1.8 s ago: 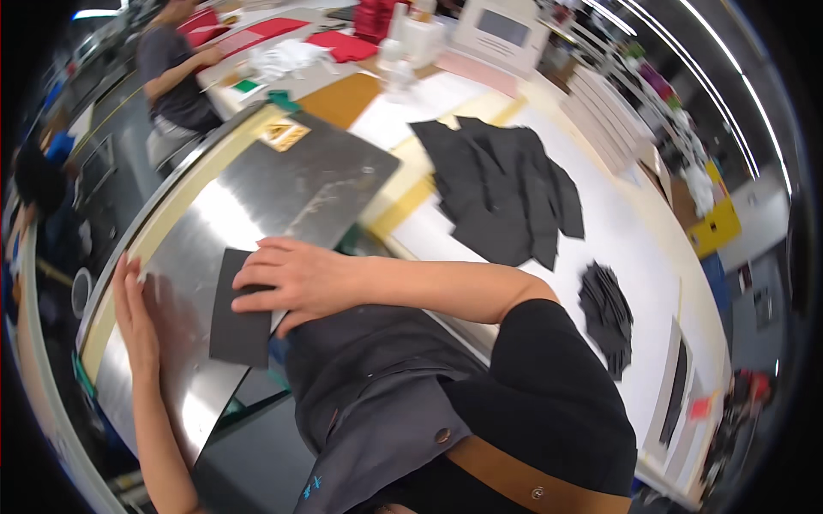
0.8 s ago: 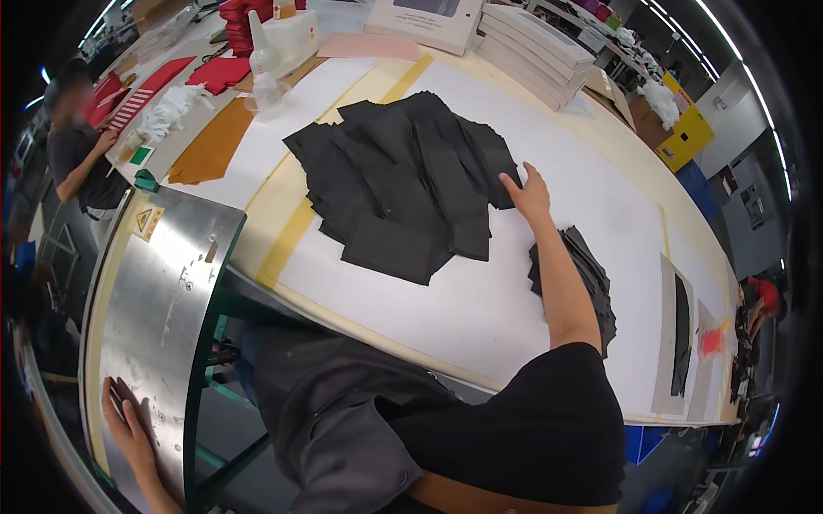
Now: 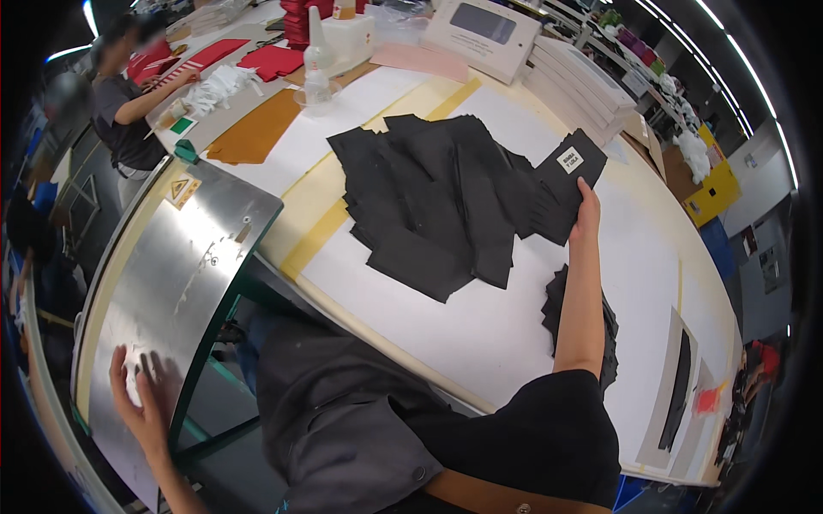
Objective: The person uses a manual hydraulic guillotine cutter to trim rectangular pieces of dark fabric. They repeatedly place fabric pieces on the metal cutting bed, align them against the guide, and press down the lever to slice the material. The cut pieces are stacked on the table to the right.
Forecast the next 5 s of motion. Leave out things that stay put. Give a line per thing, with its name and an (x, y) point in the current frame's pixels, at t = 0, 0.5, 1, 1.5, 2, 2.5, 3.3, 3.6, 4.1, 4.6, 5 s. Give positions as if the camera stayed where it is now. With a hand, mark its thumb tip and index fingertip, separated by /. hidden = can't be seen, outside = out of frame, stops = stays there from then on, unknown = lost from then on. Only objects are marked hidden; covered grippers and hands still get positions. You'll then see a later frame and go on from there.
stack of dark fabric pieces: (561, 184) (135, 369) (126, 409) (133, 402) (134, 408) (118, 386) (147, 425) stops
dark fabric piece: hidden hidden hidden hidden hidden (153, 411) (129, 293) (130, 297) stops
left hand: (136, 374)/(119, 348) (139, 363)/(147, 326) (107, 390)/(118, 374) (103, 384)/(119, 370) (106, 396)/(117, 381) (107, 392)/(121, 381) (113, 350)/(99, 343) (131, 315)/(111, 295) (131, 320)/(109, 300) stops
right hand: (579, 178)/(570, 175) (181, 396)/(130, 367) (141, 392)/(116, 367) (144, 383)/(132, 365) (139, 394)/(135, 383) (126, 388)/(132, 379) (123, 274)/(103, 255) (135, 292)/(121, 268) stops

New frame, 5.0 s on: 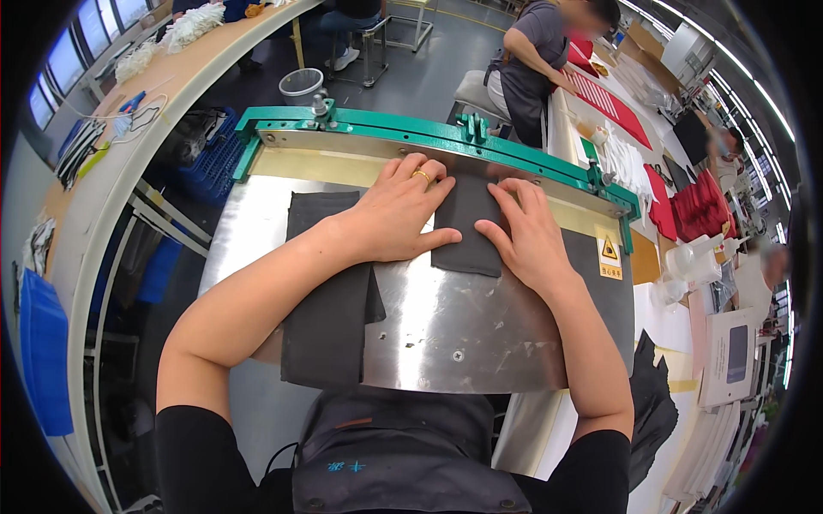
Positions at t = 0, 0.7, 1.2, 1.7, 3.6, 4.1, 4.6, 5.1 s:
dark fabric piece: (468, 224) (460, 246) (470, 219) (475, 215) (480, 209) (472, 189) (468, 192) (439, 179)
left hand: (451, 237)/(448, 182) (451, 256)/(472, 259) (460, 242)/(453, 189) (455, 238)/(451, 180) (459, 258)/(447, 195) (453, 231)/(443, 179) (447, 231)/(438, 179) (416, 158)/(419, 145)
right hand: (479, 227)/(496, 189) (489, 226)/(477, 204) (497, 215)/(500, 186) (493, 220)/(499, 188) (506, 211)/(504, 181) (500, 225)/(501, 190) (490, 226)/(496, 190) (454, 199)/(464, 193)

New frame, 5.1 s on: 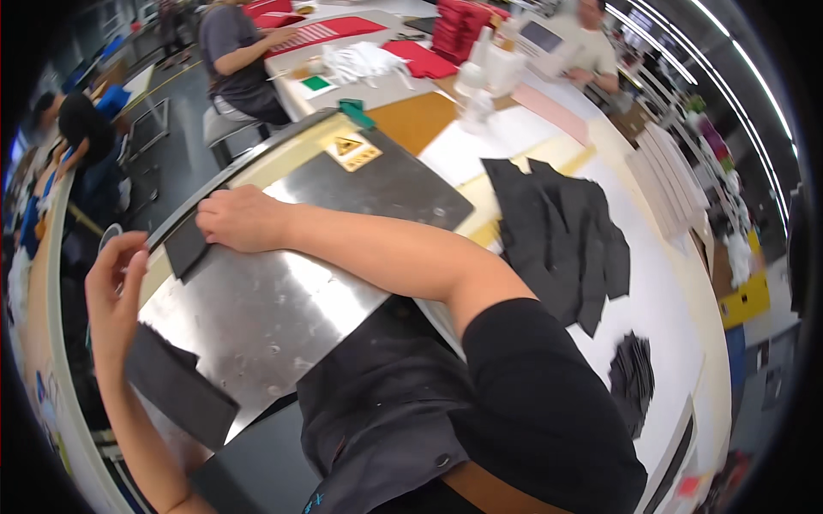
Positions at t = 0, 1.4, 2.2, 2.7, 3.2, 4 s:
dark fabric piece: (189, 244) (326, 249) stops
dark fabric piece: hidden (68, 425) (237, 240) (235, 237) (235, 238) (233, 263)
right hand: (209, 246)/(212, 234) (196, 394)/(161, 365) (246, 241)/(226, 211) (250, 232)/(236, 197) (248, 232)/(236, 194) (230, 222)/(229, 218)

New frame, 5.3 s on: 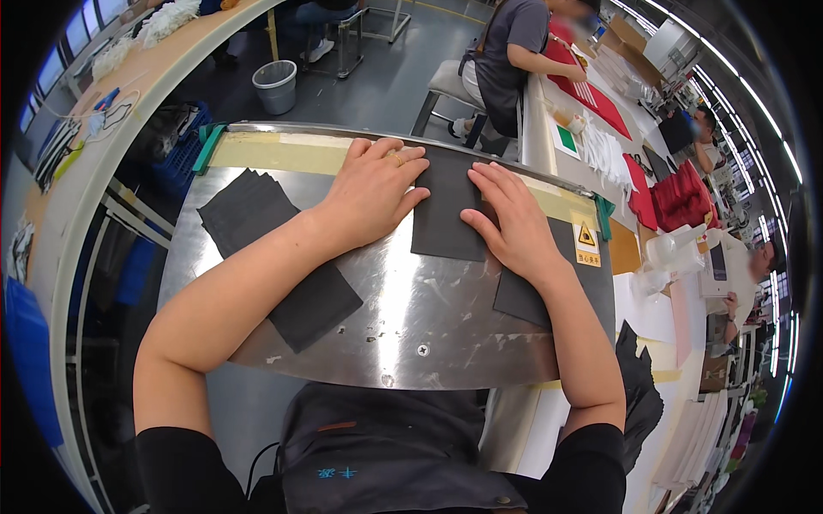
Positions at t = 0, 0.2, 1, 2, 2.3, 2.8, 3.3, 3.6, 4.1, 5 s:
stack of dark fabric pieces: (276, 257) (276, 257) (276, 257) (276, 257) (276, 257) (276, 257) (276, 257) (276, 257) (278, 277) (270, 268)
dark fabric piece: (450, 203) (447, 202) (448, 202) (451, 183) (454, 178) (451, 177) (454, 181) (516, 226) (515, 243) (509, 284)
left hand: (419, 192)/(422, 163) (416, 190)/(420, 161) (416, 196)/(418, 167) (431, 217)/(407, 168) (433, 214)/(415, 166) (425, 212)/(413, 164) (432, 199)/(419, 166) (420, 189)/(409, 172) (290, 217)/(294, 207) (248, 222)/(254, 190)
right hand: (464, 215)/(476, 173) (456, 217)/(472, 173) (455, 220)/(475, 175) (483, 209)/(487, 165) (477, 219)/(483, 178) (472, 215)/(481, 177) (472, 206)/(482, 196) (565, 243)/(574, 237) (402, 273)/(394, 237) (299, 271)/(279, 237)

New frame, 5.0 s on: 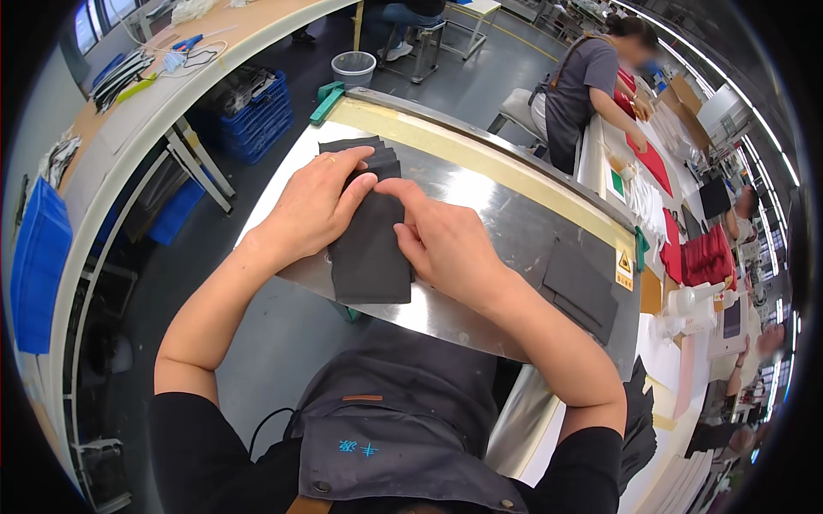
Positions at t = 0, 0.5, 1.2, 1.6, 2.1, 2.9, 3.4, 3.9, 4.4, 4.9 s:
stack of dark fabric pieces: (366, 225) (375, 218) (374, 208) stops
dark fabric piece: (373, 251) (544, 179) (516, 210) (518, 210) (517, 210) (498, 225) (519, 207) (515, 206) (515, 208) (512, 203)
left hand: (360, 177)/(369, 153) (366, 195)/(364, 182) (502, 220)/(505, 181) (507, 224)/(507, 176) (508, 227)/(504, 176) (486, 216)/(505, 230) (497, 206)/(503, 178) (495, 206)/(500, 174) (497, 206)/(504, 177) (497, 219)/(480, 172)
right hand: (400, 231)/(392, 196) (567, 174)/(563, 148) (526, 222)/(540, 190) (526, 216)/(541, 185) (529, 218)/(543, 190) (538, 213)/(530, 200) (530, 222)/(538, 193) (528, 220)/(539, 189) (526, 219)/(534, 188) (552, 201)/(560, 173)

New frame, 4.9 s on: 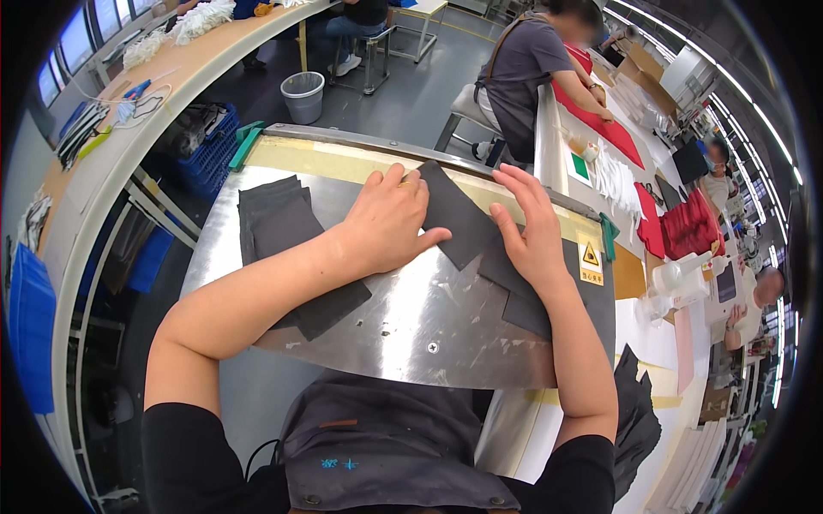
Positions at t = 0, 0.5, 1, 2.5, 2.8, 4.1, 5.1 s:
stack of dark fabric pieces: (293, 247) (293, 247) (293, 247) (293, 247) (293, 247) (292, 264) (276, 241)
dark fabric piece: (505, 266) (515, 242) (531, 282) (531, 282) (531, 282) hidden hidden
dark fabric piece: (450, 215) (437, 205) (470, 202) (461, 193) (461, 192) (544, 281) (544, 281)
dark fabric piece: hidden hidden hidden hidden hidden (320, 264) (405, 255)
left hand: (438, 234)/(415, 186) (429, 228)/(387, 202) (441, 224)/(432, 181) unknown
right hand: (494, 206)/(499, 174) (510, 245)/(510, 210) (492, 238)/(497, 205) (493, 227)/(500, 196) (493, 228)/(499, 197) (385, 261)/(392, 224) (440, 247)/(425, 233)

